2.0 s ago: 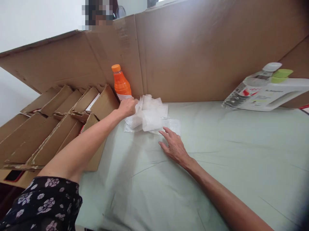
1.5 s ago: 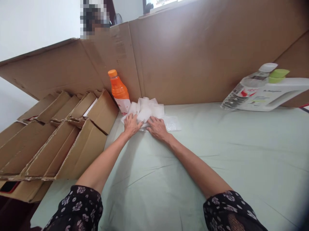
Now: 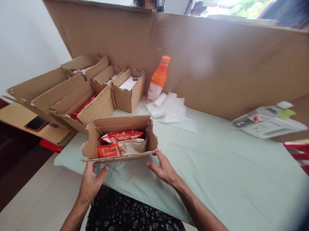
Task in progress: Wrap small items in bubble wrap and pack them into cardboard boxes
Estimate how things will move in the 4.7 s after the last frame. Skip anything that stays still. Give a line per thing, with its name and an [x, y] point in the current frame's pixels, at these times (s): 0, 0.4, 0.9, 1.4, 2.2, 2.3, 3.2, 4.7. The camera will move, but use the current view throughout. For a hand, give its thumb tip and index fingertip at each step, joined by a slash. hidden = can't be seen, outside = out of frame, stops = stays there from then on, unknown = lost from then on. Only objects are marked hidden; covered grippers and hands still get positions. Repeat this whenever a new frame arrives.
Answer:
cardboard box with red snack packets: [122, 141] [171, 142] [180, 141] [176, 141] [178, 116] [178, 116] [175, 116] [175, 116]
bubble wrap strip: [171, 112] [171, 112] [175, 110] [226, 138] [232, 141] [232, 141] [224, 149] [177, 181]
left hand: [106, 163]/[100, 153] [143, 154]/[140, 145] [149, 150]/[145, 146] [148, 151]/[144, 147] [151, 126]/[148, 120] [151, 126]/[146, 120] [153, 143]/[152, 132] [151, 171]/[155, 162]
right hand: [148, 162]/[148, 147] [181, 169]/[180, 163] [187, 114]/[179, 110] [231, 158]/[229, 159] [179, 137]/[182, 129] [180, 138]/[182, 130] [225, 153]/[230, 150] [191, 165]/[188, 157]

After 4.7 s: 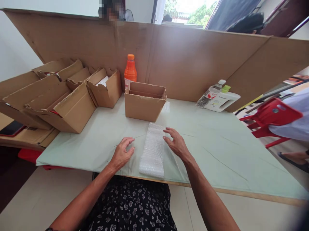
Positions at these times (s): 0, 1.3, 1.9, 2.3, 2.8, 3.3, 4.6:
bubble wrap strip: [153, 150] [149, 146] [137, 135] [139, 132] [140, 132] [142, 134] [138, 141]
left hand: [131, 148]/[135, 140] [140, 163]/[144, 165] [129, 157]/[135, 139] [132, 151]/[136, 143] [133, 148]/[138, 147] [134, 144]/[136, 140] [130, 150]/[129, 141]
right hand: [164, 136]/[161, 131] [156, 126]/[154, 127] [142, 152]/[141, 142] [147, 134]/[145, 129] [145, 152]/[142, 146] [146, 150]/[143, 148] [141, 151]/[140, 144]

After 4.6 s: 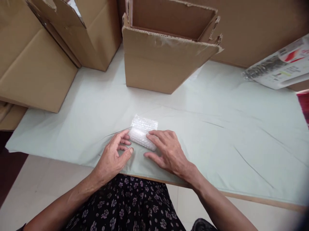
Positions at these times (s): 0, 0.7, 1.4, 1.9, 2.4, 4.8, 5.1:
cardboard box with red snack packets: [167, 49] [167, 49] [163, 75] [157, 107] outside stops
bubble wrap strip: [143, 133] [144, 147] [277, 124] [149, 108] [147, 108] hidden hidden
left hand: [130, 146]/[130, 131] [138, 144]/[133, 125] [137, 89]/[146, 92] [125, 126]/[135, 128] [110, 121]/[106, 104] [176, 127]/[184, 127] [163, 106]/[170, 98]
right hand: [146, 148]/[145, 137] [150, 153]/[146, 137] [256, 133]/[254, 121] [158, 107]/[157, 108] [180, 99]/[176, 95] [258, 126]/[261, 124] [173, 139]/[170, 126]

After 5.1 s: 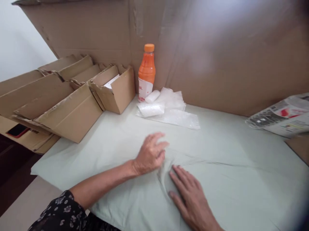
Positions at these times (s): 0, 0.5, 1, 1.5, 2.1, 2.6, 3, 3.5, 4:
curled bubble wrap piece: [153, 96] [153, 96] [153, 96] [153, 96] [153, 96] [147, 94] [115, 130] [128, 152] [124, 162]
cardboard box with white carton: [115, 89] [114, 92] [111, 150] [135, 142] [181, 123] [180, 124] [181, 121] [174, 121] [174, 121]
left hand: [160, 149]/[167, 143] [109, 95]/[113, 82] [65, 199]/[20, 187] [113, 169]/[109, 154] [134, 125]/[140, 116] [140, 100]/[140, 98] [103, 132]/[103, 132] [108, 158]/[117, 155] [126, 184]/[136, 152]
right hand: [174, 187]/[171, 171] [163, 190]/[159, 175] [159, 173]/[160, 154] [159, 169]/[162, 150] [186, 151]/[191, 142] [188, 152]/[192, 143] [187, 149]/[194, 140] [143, 172]/[146, 148] [129, 183]/[132, 186]

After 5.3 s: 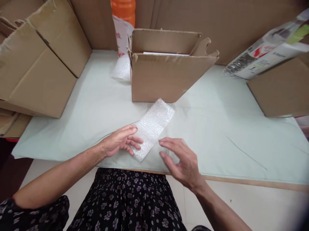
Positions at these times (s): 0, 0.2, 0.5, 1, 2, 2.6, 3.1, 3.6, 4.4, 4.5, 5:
curled bubble wrap piece: [151, 128] [151, 126] [148, 129] [146, 129] [143, 141] [168, 136] [164, 117] [157, 84] [101, 76] [106, 80] [106, 87]
cardboard box with white carton: [167, 67] [167, 67] [167, 67] [167, 67] [167, 67] [168, 68] [161, 109] [159, 107] [156, 111] [156, 112] [156, 106]
left hand: [139, 128]/[140, 129] [133, 135]/[132, 124] [125, 153]/[138, 142] [134, 150]/[140, 139] [138, 141]/[131, 126] [150, 65]/[161, 60] [118, 129]/[127, 129] [114, 131]/[123, 129] [114, 131]/[122, 129] [114, 131]/[122, 129] [115, 130]/[123, 127]
right hand: [160, 151]/[155, 144] [139, 162]/[137, 149] [146, 153]/[140, 152] [148, 155]/[142, 150] [150, 149]/[151, 132] [173, 142]/[169, 142] unknown

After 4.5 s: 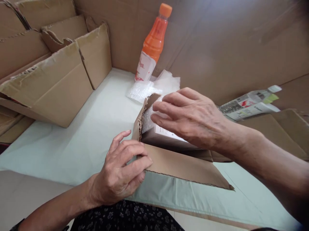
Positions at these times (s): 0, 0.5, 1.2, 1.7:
curled bubble wrap piece: [149, 117] [142, 120] [140, 117] [169, 138]
cardboard box with white carton: [179, 148] [179, 141] [164, 127] [193, 151]
left hand: [140, 163]/[151, 163] [141, 162]/[152, 161] [139, 146]/[137, 130] [162, 165]/[162, 149]
right hand: [156, 117]/[157, 124] [148, 127]/[149, 131] [183, 153]/[183, 144] [213, 193]/[211, 170]

